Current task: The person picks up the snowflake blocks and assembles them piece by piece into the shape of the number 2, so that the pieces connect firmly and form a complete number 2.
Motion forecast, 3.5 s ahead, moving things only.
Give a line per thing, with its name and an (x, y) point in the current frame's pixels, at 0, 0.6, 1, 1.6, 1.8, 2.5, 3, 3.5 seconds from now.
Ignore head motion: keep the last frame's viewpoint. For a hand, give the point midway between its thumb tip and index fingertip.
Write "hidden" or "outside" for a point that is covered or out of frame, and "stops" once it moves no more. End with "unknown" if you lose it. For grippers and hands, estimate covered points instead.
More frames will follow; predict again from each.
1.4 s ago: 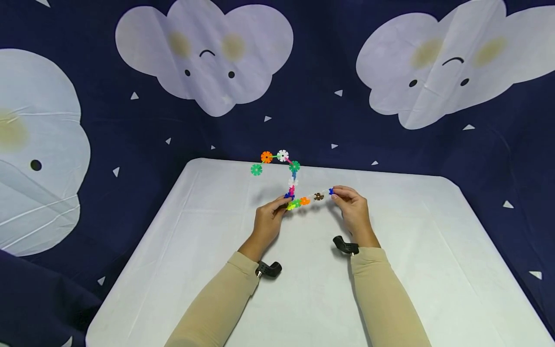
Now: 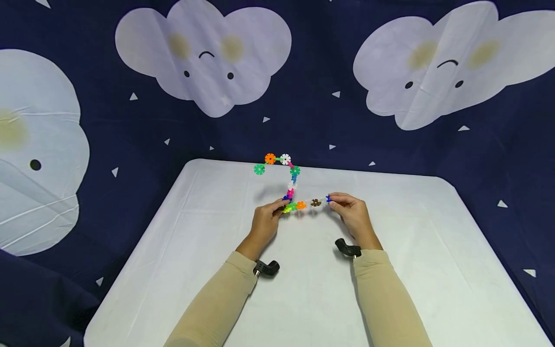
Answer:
colorful snowflake block number 2: (291, 189) (293, 189) (295, 191) (296, 190) (298, 192) (303, 208) stops
left hand: (287, 206) (288, 207) (290, 208) (291, 208) (291, 211) (289, 222) stops
right hand: (331, 201) (330, 201) (330, 201) (334, 204) (336, 211) (336, 225) (333, 226) (331, 226)

